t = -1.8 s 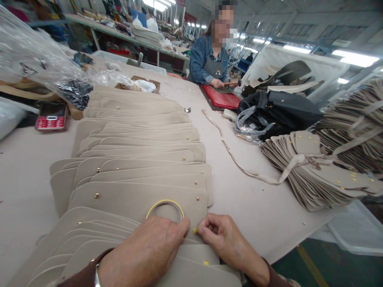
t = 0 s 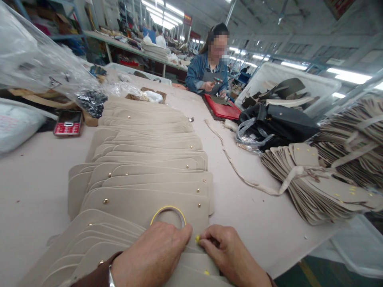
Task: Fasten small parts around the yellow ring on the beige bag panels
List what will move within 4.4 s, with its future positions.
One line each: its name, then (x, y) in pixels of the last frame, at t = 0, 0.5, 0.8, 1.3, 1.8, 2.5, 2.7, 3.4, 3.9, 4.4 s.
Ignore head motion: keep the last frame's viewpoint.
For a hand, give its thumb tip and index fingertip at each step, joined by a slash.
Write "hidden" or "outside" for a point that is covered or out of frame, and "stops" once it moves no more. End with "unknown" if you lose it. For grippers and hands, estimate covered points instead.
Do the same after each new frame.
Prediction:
yellow tape roll: (168, 223) (171, 218) (174, 214) (178, 207) (178, 206) (172, 207) (172, 207) (171, 211) (171, 206) (181, 207)
small yellow tape piece: hidden hidden hidden hidden hidden (210, 209) (205, 209) (201, 209) hidden hidden

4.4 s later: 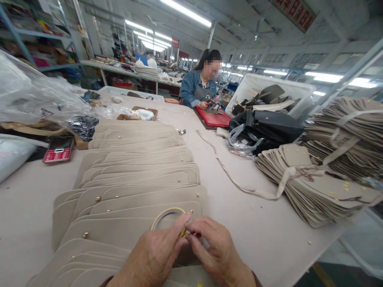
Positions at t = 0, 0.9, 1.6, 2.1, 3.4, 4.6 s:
yellow tape roll: (169, 225) (164, 215) (164, 220) (165, 218) (165, 225) (164, 229)
small yellow tape piece: (185, 233) (193, 212) (190, 211) hidden (188, 213) (188, 213)
left hand: (185, 240)/(191, 216) (173, 231)/(179, 232) (169, 235)/(180, 239) (174, 232)/(186, 229) (181, 238)/(183, 246) (172, 245)/(179, 251)
right hand: (193, 237)/(185, 236) (194, 211)/(193, 217) (194, 212)/(193, 217) (193, 211)/(192, 216) (196, 224)/(195, 230) (195, 239)/(193, 233)

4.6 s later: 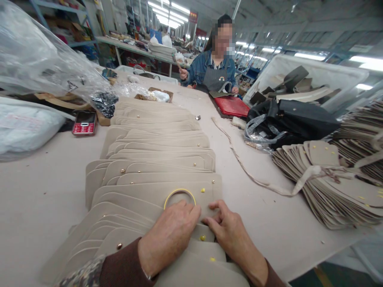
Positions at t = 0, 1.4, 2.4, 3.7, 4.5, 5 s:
yellow tape roll: (180, 206) (192, 204) (177, 186) (175, 185) (180, 196) (180, 196)
small yellow tape piece: hidden hidden (220, 205) hidden hidden (217, 213)
left hand: (187, 220)/(194, 226) (205, 218)/(204, 224) (190, 193)/(194, 188) (188, 196)/(195, 188) (189, 210)/(196, 211) (189, 212)/(196, 212)
right hand: (207, 218)/(206, 214) (215, 219)/(210, 224) (222, 199)/(220, 203) (212, 222)/(212, 228) (218, 213)/(216, 219) (222, 215)/(219, 221)

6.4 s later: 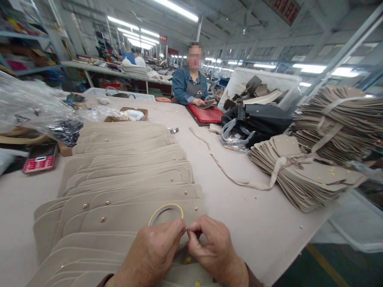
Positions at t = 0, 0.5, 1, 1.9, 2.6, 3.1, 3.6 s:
yellow tape roll: (166, 221) (161, 215) (161, 215) (154, 207) stops
small yellow tape piece: (190, 218) (195, 209) (195, 208) (195, 208) (193, 227) stops
left hand: (178, 232)/(182, 242) (169, 230)/(175, 234) (167, 230)/(175, 235) (164, 217)/(170, 220) (159, 210)/(169, 211) unknown
right hand: (193, 232)/(189, 239) (198, 208)/(199, 215) (196, 207)/(197, 207) (199, 203)/(198, 199) (199, 199)/(199, 212) (202, 227)/(200, 226) (193, 203)/(195, 207)

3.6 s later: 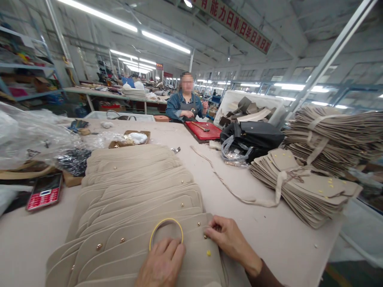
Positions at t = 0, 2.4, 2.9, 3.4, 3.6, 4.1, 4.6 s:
yellow tape roll: (166, 238) hidden hidden (157, 233) (176, 229) (174, 233) (176, 227)

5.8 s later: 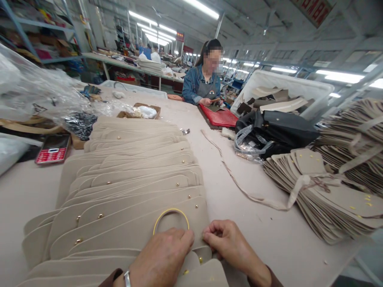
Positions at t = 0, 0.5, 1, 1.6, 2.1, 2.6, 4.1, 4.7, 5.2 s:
yellow tape roll: (172, 227) (170, 225) (172, 222) (171, 221) (170, 222) (168, 223) (167, 228) (165, 218) (165, 222)
small yellow tape piece: hidden hidden hidden (188, 230) (195, 222) (202, 216) hidden hidden hidden
left hand: (181, 247)/(187, 253) (174, 248)/(186, 249) (174, 244)/(186, 249) (183, 236)/(191, 215) unknown
right hand: (205, 237)/(204, 241) (208, 236)/(208, 237) (206, 235)/(203, 240) (197, 235)/(189, 232) unknown

